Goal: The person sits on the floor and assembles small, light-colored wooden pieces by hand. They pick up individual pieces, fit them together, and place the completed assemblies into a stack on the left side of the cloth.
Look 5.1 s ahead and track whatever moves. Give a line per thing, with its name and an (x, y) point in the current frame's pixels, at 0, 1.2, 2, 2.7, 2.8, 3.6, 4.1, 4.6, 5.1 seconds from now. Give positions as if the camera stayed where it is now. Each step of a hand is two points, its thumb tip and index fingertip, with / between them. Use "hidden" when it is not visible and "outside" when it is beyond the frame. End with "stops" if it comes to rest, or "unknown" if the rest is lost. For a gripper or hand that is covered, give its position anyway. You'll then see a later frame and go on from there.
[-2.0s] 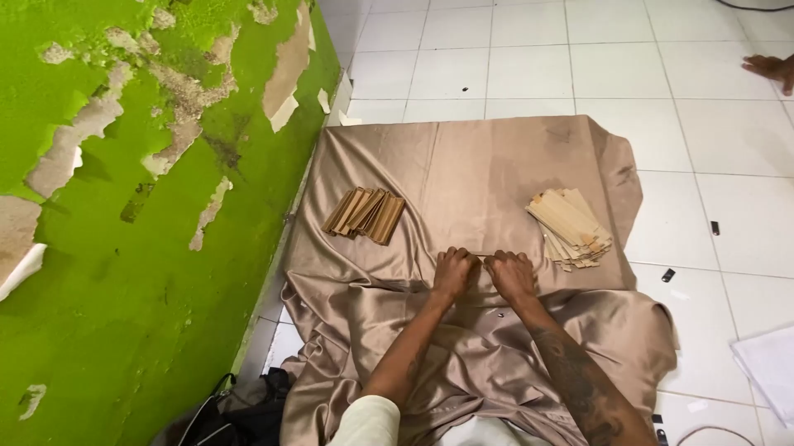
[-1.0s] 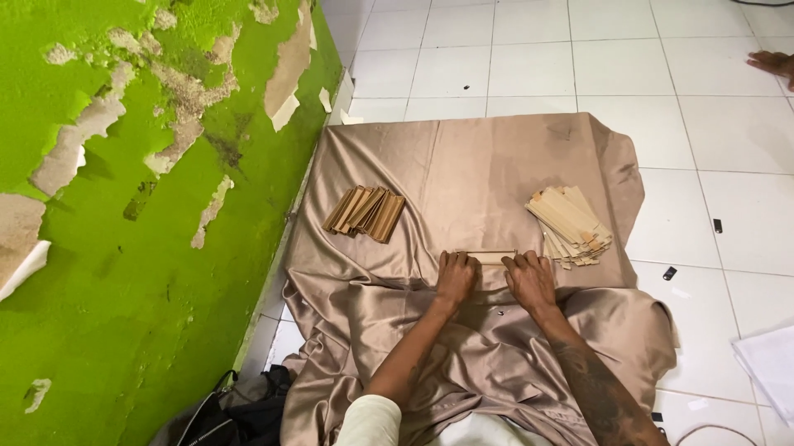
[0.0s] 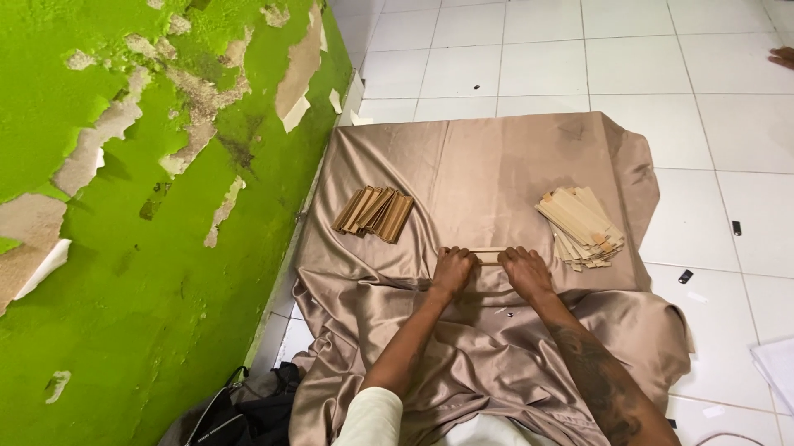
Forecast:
left hand: (470, 268)/(473, 262) (485, 270)/(485, 263) (485, 279)/(487, 271) (485, 278)/(484, 270) (484, 276)/(484, 269) (484, 277)/(484, 267) (472, 275)/(472, 274) (472, 273)/(476, 269) (469, 264)/(467, 262)
right hand: (507, 264)/(503, 262) (509, 286)/(501, 274) (500, 277)/(499, 273) (496, 285)/(497, 273) (496, 287)/(500, 273) (500, 278)/(496, 267) (497, 294)/(491, 270) (491, 277)/(488, 271) (491, 268)/(487, 265)

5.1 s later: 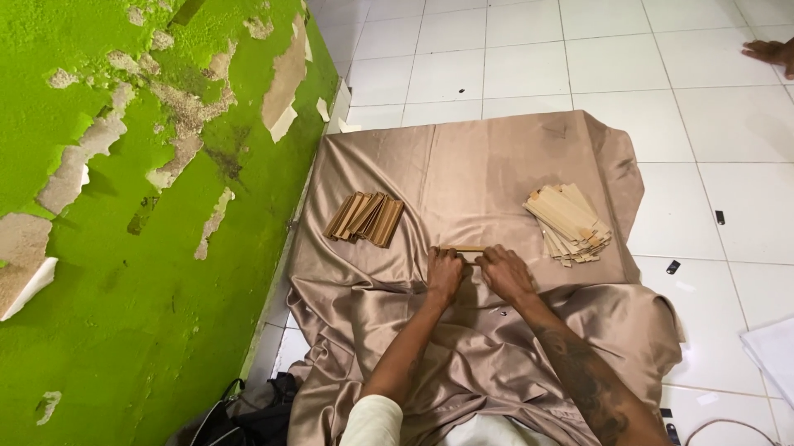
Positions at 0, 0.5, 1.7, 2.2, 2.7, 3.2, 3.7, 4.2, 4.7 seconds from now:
left hand: (461, 264)/(459, 263) (474, 273)/(476, 269) (483, 287)/(476, 271) (481, 286)/(477, 271) (476, 293)/(477, 267) (474, 278)/(465, 264) (450, 265)/(448, 259) (453, 259)/(448, 253) (469, 278)/(467, 265)
right hand: (483, 268)/(479, 265) (484, 279)/(483, 276) (489, 280)/(489, 277) (491, 289)/(487, 280) (496, 271)/(491, 268) (488, 278)/(489, 269) (497, 265)/(501, 262) (493, 259)/(488, 254) (495, 269)/(490, 257)

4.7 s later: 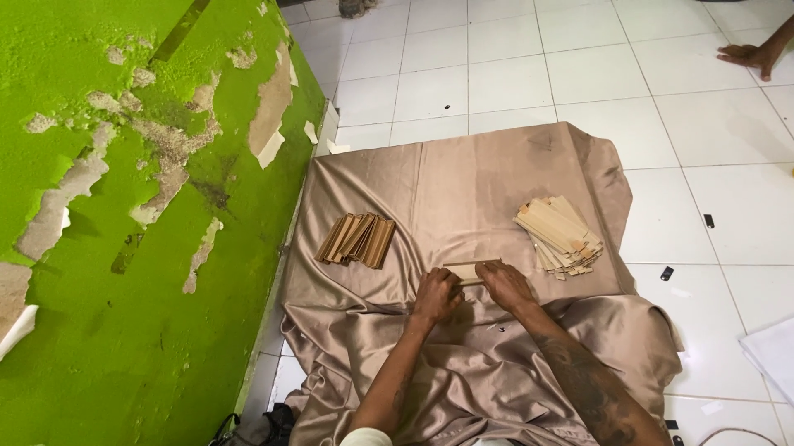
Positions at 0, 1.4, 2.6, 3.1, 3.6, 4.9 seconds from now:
left hand: (460, 296)/(458, 283) (450, 277)/(441, 268) (451, 281)/(443, 276) (441, 280)/(439, 281) (454, 291)/(454, 283) (454, 291)/(447, 283)
right hand: (485, 285)/(480, 274) (484, 277)/(498, 265) (492, 278)/(499, 269) (495, 275)/(498, 267) (494, 279)/(492, 273) (494, 280)/(492, 278)

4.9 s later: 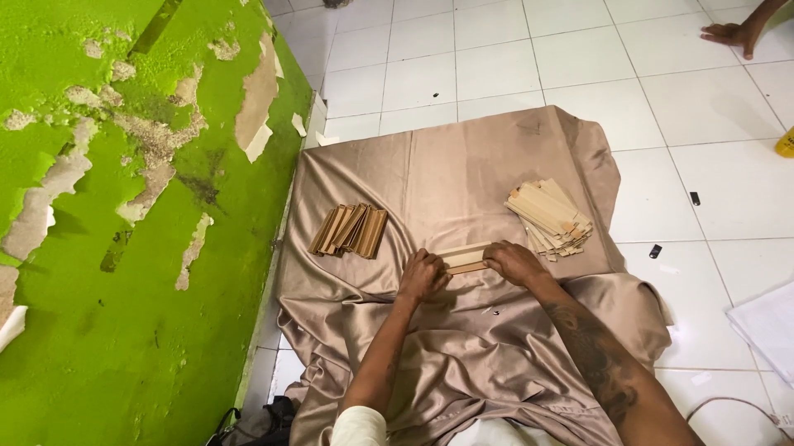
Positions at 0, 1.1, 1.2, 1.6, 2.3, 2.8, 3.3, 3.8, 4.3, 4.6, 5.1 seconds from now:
left hand: (448, 276)/(442, 269) (437, 276)/(443, 267) (437, 269)/(441, 266) (463, 260)/(463, 259) (448, 256)/(448, 250) (453, 263)/(448, 260) (455, 258)/(454, 258) (453, 255)/(454, 257) (450, 265)/(449, 264) (453, 270)/(453, 263) (452, 255)/(449, 256)

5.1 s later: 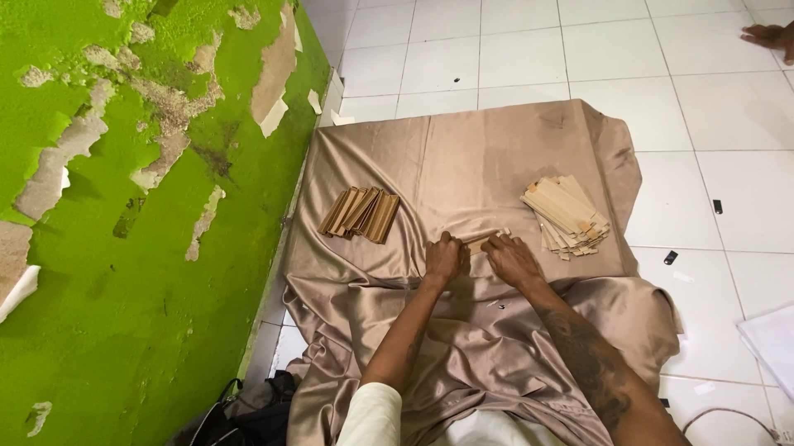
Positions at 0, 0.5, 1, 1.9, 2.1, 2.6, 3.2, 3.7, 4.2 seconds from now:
left hand: (463, 248)/(460, 248) (467, 261)/(468, 264) (478, 258)/(458, 255) (475, 289)/(476, 260) (476, 290)/(476, 261) (478, 285)/(476, 255) (474, 278)/(470, 219) (466, 269)/(475, 219) (480, 280)/(479, 224)
right hand: (488, 257)/(485, 251) (474, 266)/(473, 255) (482, 263)/(481, 248) (501, 265)/(485, 261) (498, 289)/(483, 263) (490, 279)/(483, 263) (490, 268)/(480, 225) (488, 280)/(487, 232) (491, 276)/(493, 227)

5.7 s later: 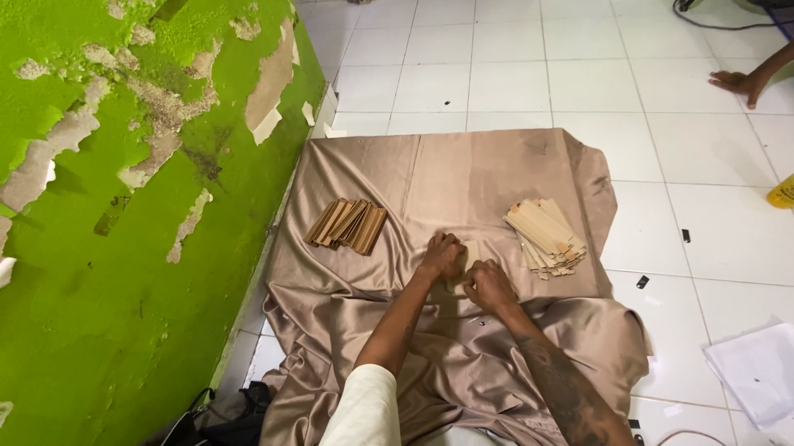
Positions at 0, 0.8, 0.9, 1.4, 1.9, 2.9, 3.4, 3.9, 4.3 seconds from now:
left hand: (460, 270)/(465, 251) (434, 261)/(429, 257) (430, 262)/(427, 257) (444, 278)/(451, 264) (454, 291)/(457, 280) (451, 279)/(449, 273) (451, 272)/(447, 273) (458, 289)/(454, 276) (468, 281)/(465, 270)
right hand: (464, 289)/(468, 286) (474, 281)/(471, 265) (482, 279)/(476, 270) (495, 274)/(492, 257) (479, 289)/(480, 269) (496, 278)/(503, 279) (491, 275)/(487, 278) (482, 292)/(482, 284) (477, 303)/(471, 291)

